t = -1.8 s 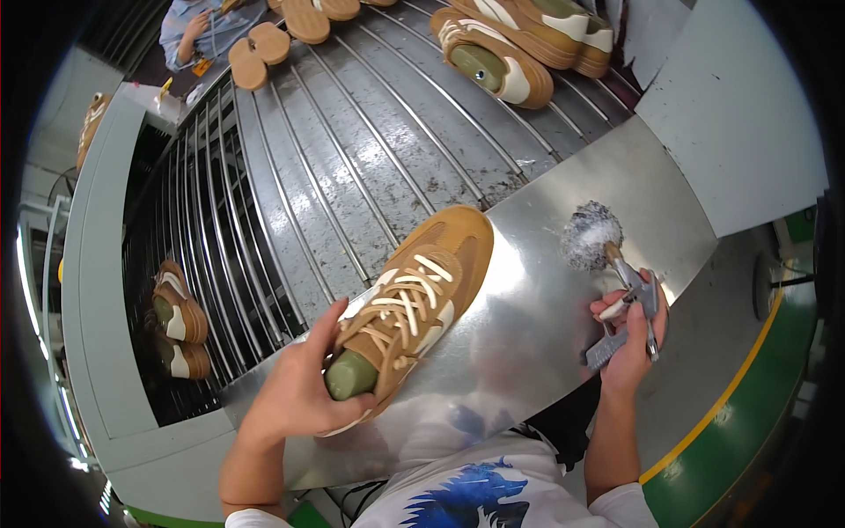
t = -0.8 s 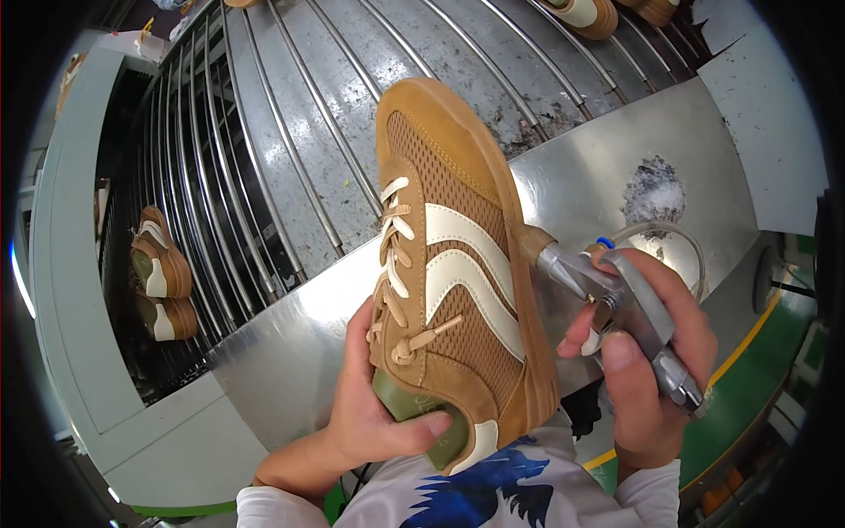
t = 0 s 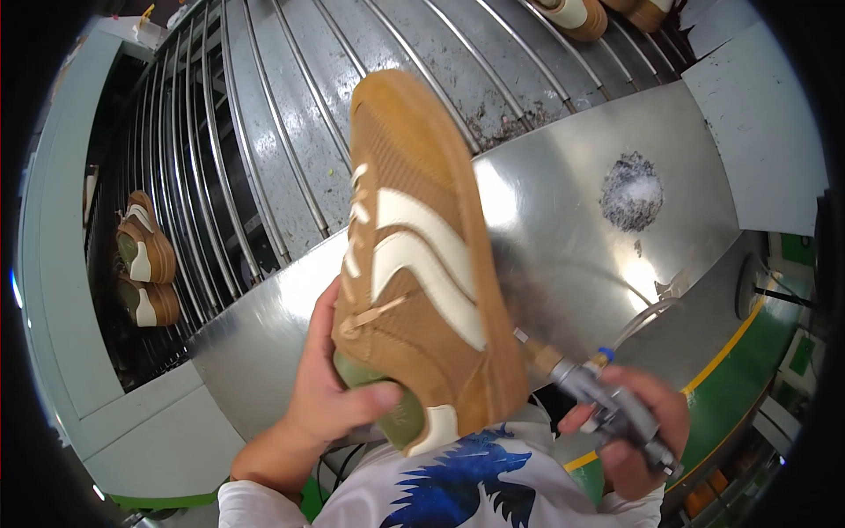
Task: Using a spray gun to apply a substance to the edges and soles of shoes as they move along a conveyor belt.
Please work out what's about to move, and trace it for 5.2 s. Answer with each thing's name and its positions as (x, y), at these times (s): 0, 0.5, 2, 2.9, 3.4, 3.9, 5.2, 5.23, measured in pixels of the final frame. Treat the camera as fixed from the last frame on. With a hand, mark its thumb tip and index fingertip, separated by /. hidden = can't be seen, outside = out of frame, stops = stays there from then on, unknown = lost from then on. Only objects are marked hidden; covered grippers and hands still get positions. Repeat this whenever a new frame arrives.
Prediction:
metal spray gun: (613, 407) (703, 261) (622, 324) (692, 236) (587, 164) (595, 155) (635, 282) (635, 273)
tan sneaker with white stripes: (420, 264) (469, 339) (414, 308) (456, 323) (452, 306) (461, 300) outside outside
left hand: (391, 391)/(356, 274) (386, 406)/(353, 343) (440, 403)/(477, 393) (385, 425)/(417, 328) (370, 433)/(381, 355) (362, 431)/(392, 357) outside (434, 7)/outside
right hand: (614, 445)/(617, 370) (718, 273)/(702, 235) (628, 348)/(613, 285) (699, 240)/(686, 202) (596, 161)/(560, 172) (591, 190)/(567, 164) (637, 292)/(639, 249) (644, 295)/(644, 252)

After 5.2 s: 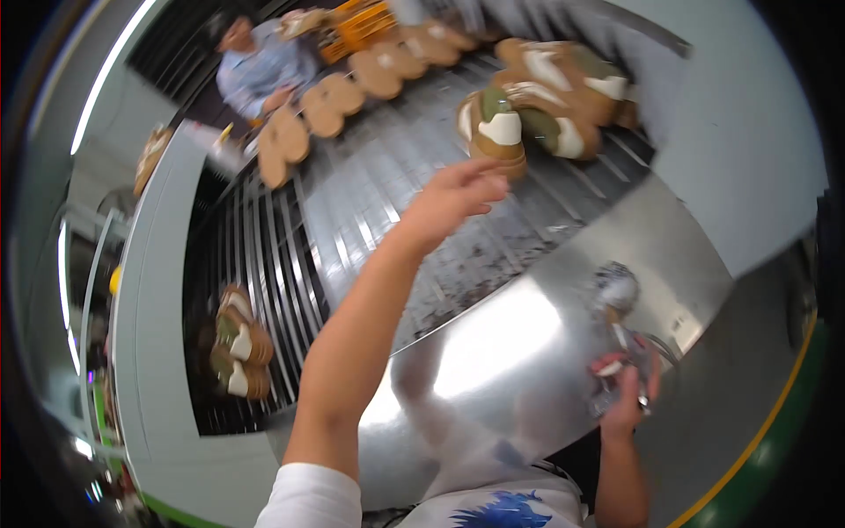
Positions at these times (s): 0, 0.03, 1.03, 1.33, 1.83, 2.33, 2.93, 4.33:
metal spray gun: (629, 359) (630, 352) (658, 339) (607, 373) (560, 394) (543, 399) (552, 452) (499, 372)
tan sneaker with white stripes: (491, 132) (463, 144) stops
tan sneaker with white stripes: (242, 327) (242, 327) (323, 338) (471, 378) (480, 377) (482, 376) (476, 377) (444, 403)
left hand: (481, 180)/(477, 155) (469, 193)/(461, 164) (292, 356)/(303, 342) (449, 447)/(439, 405) (462, 452)/(448, 405) (462, 451)/(450, 406) (459, 447)/(447, 399) (450, 448)/(460, 438)
right hand: (628, 365)/(633, 333) (635, 366)/(639, 335) (667, 352)/(671, 319) (624, 386)/(616, 339) (547, 417)/(550, 368) (526, 424)/(536, 374) (539, 473)/(558, 435) (494, 389)/(492, 362)

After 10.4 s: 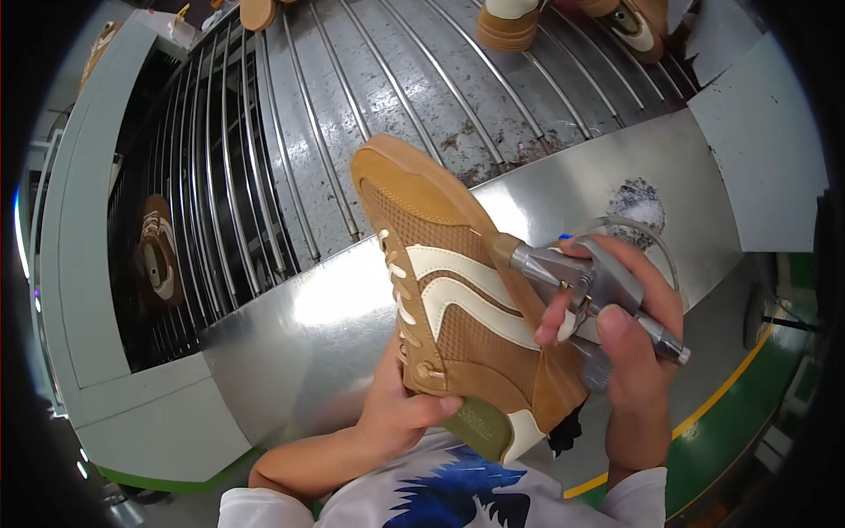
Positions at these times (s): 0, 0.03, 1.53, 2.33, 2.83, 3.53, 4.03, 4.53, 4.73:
metal spray gun: (597, 288) (592, 287) (692, 283) (668, 255) (422, 323) (483, 341) (617, 341) (684, 245) (656, 266)
tan sneaker with white stripes: (462, 301) (460, 297) (437, 325) (410, 340) (364, 371) (376, 372) (393, 366) (424, 373) (425, 366)
left hand: (457, 398)/(449, 313) (457, 399)/(447, 312) (443, 406)/(433, 335) (372, 405)/(357, 367) (393, 433)/(401, 419) (398, 442)/(405, 424) (391, 421)/(402, 405) (357, 455)/(374, 418) (357, 449)/(367, 398)
right hand: (596, 315)/(565, 243) (593, 315)/(564, 243) (697, 294)/(691, 250) (694, 254)/(642, 213) (412, 347)/(412, 308) (482, 361)/(488, 308) (649, 339)/(601, 287) (704, 234)/(672, 213) (691, 262)/(634, 240)

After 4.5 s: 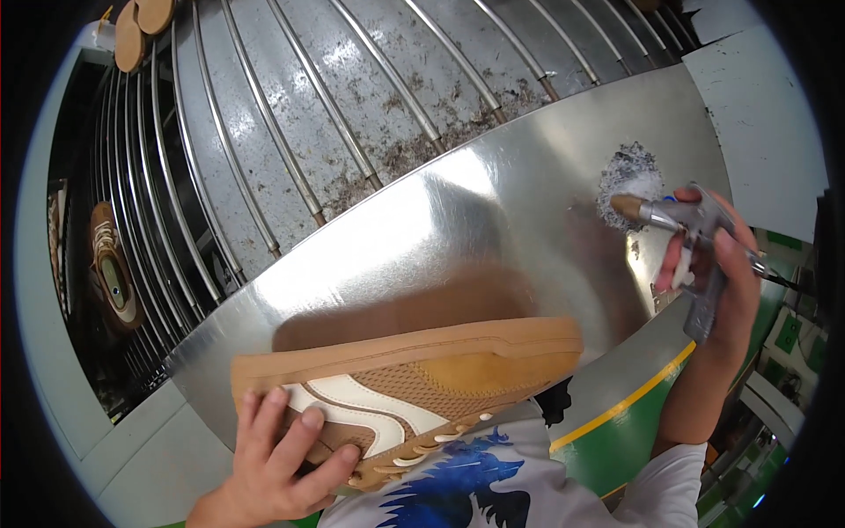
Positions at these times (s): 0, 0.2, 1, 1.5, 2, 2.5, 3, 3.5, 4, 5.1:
metal spray gun: (697, 235) (682, 280) (660, 312) (638, 310) (557, 382) (530, 416) (565, 457) (505, 234) (531, 257) (758, 281)
tan sneaker with white stripes: (396, 393) (397, 383) (398, 374) (388, 337) (392, 352) (365, 356) (358, 356) (350, 356) (345, 362) (428, 334)
left hand: (342, 476)/(350, 450) (339, 470)/(337, 430) (334, 461)/(322, 407) (320, 459)/(290, 376) (379, 480)/(325, 399) (349, 492)/(312, 396) (331, 489)/(305, 397) (319, 484)/(305, 391) (320, 485)/(302, 394) (350, 484)/(305, 415)
right hand: (724, 229)/(681, 192) (729, 289)/(651, 236) (681, 364)/(614, 278) (648, 327)/(619, 278) (541, 401)/(552, 348) (512, 440)/(532, 389) (538, 501)/(565, 423) (423, 275)/(479, 158) (485, 314)/(513, 180) (713, 366)/(751, 188)

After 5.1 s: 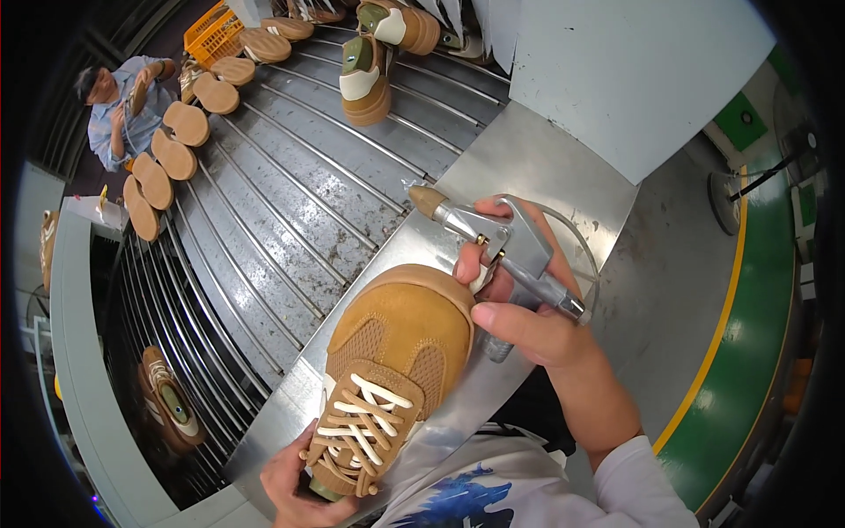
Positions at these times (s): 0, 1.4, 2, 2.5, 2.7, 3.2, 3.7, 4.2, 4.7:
metal spray gun: (512, 251) (545, 283) (556, 287) (539, 284) (543, 293) (526, 308) (424, 351) (420, 356) (455, 415)
tan sneaker with white stripes: (385, 380) (304, 304) (307, 149) stops
tan sneaker with white stripes: (170, 399) (170, 399) (170, 399) (171, 397) (175, 409) (328, 390) (350, 376) stops
left hand: (353, 484)/(317, 437) (266, 362)/(262, 321) (194, 321)/(173, 313) (178, 395)/(166, 388) (168, 426)/(167, 412) (304, 462)/(308, 398) (346, 463)/(334, 397) (346, 464)/(334, 398) (330, 462)/(336, 395)
right hand: (486, 320)/(479, 203) (529, 314)/(539, 249) (539, 315)/(546, 253) (532, 314)/(541, 255) (530, 319)/(540, 259) (531, 308)/(512, 270) (428, 365)/(414, 324) (413, 366)/(409, 328) (453, 436)/(441, 392)

